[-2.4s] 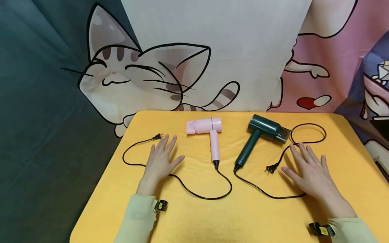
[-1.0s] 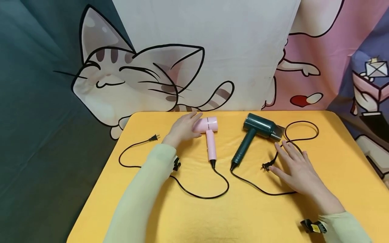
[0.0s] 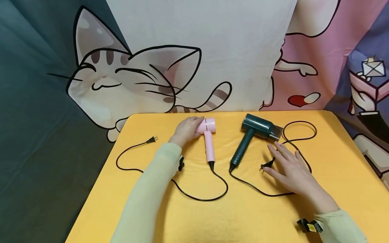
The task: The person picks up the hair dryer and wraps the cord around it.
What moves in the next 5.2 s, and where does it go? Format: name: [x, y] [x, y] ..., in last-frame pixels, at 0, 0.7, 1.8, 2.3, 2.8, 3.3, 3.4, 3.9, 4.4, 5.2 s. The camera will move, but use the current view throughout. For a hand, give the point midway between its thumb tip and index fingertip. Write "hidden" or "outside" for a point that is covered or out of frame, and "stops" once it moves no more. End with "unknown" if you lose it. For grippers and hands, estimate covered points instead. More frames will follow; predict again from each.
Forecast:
pink hair dryer with black cord: [205, 128] [203, 128] [200, 120] [197, 121] [199, 123] [199, 126] [200, 125] [201, 129] [200, 133] [196, 138]
left hand: [202, 126] [199, 126] [193, 119] [190, 120] [190, 123] [192, 125] [192, 124] [181, 124] [184, 124] [187, 135]
right hand: [267, 157] [260, 156] [227, 138] [219, 141] [217, 145] [221, 145] [222, 145] [229, 145] [230, 145] [226, 141]

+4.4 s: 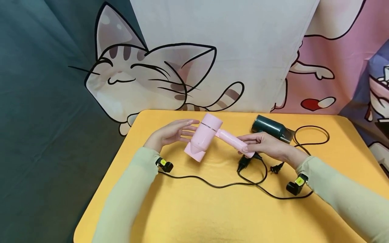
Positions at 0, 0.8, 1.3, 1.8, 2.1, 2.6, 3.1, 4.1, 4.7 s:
pink hair dryer with black cord: [211, 131] [208, 136] [208, 138] [199, 134] [192, 127] [192, 127] [192, 133] [192, 131] [190, 127]
left hand: [195, 122] [198, 132] [201, 138] [193, 135] [186, 129] [186, 130] [185, 134] [186, 131] [185, 129]
right hand: [241, 145] [237, 141] [238, 139] [238, 128] [245, 128] [249, 129] [246, 123] [225, 126] [225, 129]

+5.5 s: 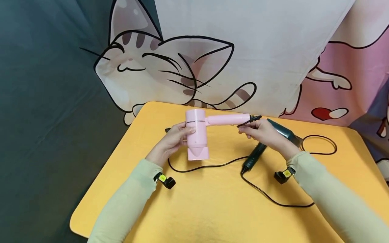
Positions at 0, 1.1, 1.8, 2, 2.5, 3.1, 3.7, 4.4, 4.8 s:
pink hair dryer with black cord: [202, 125] [202, 132] [198, 126] [196, 122] [195, 119] [196, 121] [199, 128] stops
left hand: [196, 128] [195, 131] [192, 126] [190, 124] [189, 121] [190, 125] [192, 130] [193, 129] [193, 127]
right hand: [240, 131] [247, 126] [241, 128] [239, 130] [238, 135] [241, 137] [246, 130] [244, 122] [244, 120]

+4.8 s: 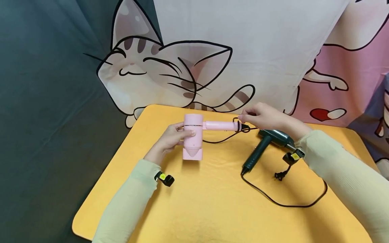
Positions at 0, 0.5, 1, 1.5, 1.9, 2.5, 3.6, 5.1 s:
pink hair dryer with black cord: [199, 128] [197, 123] [197, 121] [196, 121] [198, 122] [203, 127] [205, 135] [206, 126]
right hand: [243, 121] [239, 135] [238, 140] [237, 141] [237, 140] [240, 137] [249, 129] [243, 142]

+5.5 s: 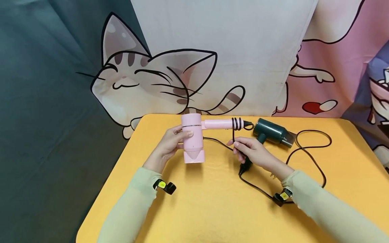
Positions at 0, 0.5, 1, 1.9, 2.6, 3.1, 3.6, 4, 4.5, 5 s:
pink hair dryer with black cord: [198, 128] [196, 129] [196, 134] [199, 137] [196, 129] [192, 124] [193, 125] [194, 125] [195, 131] [199, 138]
left hand: [191, 130] [190, 131] [189, 136] [191, 139] [190, 131] [186, 127] [187, 128] [188, 129] [188, 135] [192, 139]
right hand: [231, 145] [233, 144] [235, 139] [237, 128] [230, 128] [226, 134] [223, 137] [224, 136] [232, 134] [234, 132]

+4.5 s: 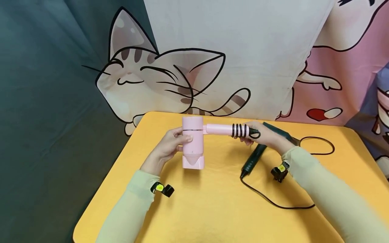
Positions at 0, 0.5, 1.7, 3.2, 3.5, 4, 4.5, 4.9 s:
pink hair dryer with black cord: [200, 132] [203, 138] [203, 134] [203, 128] [203, 129] [203, 131] [205, 137] [209, 141]
left hand: [192, 135] [196, 139] [196, 135] [195, 130] [196, 132] [196, 135] [198, 139] [201, 142]
right hand: [237, 136] [239, 134] [233, 132] [227, 143] [228, 142] [236, 138] [239, 137] [242, 136]

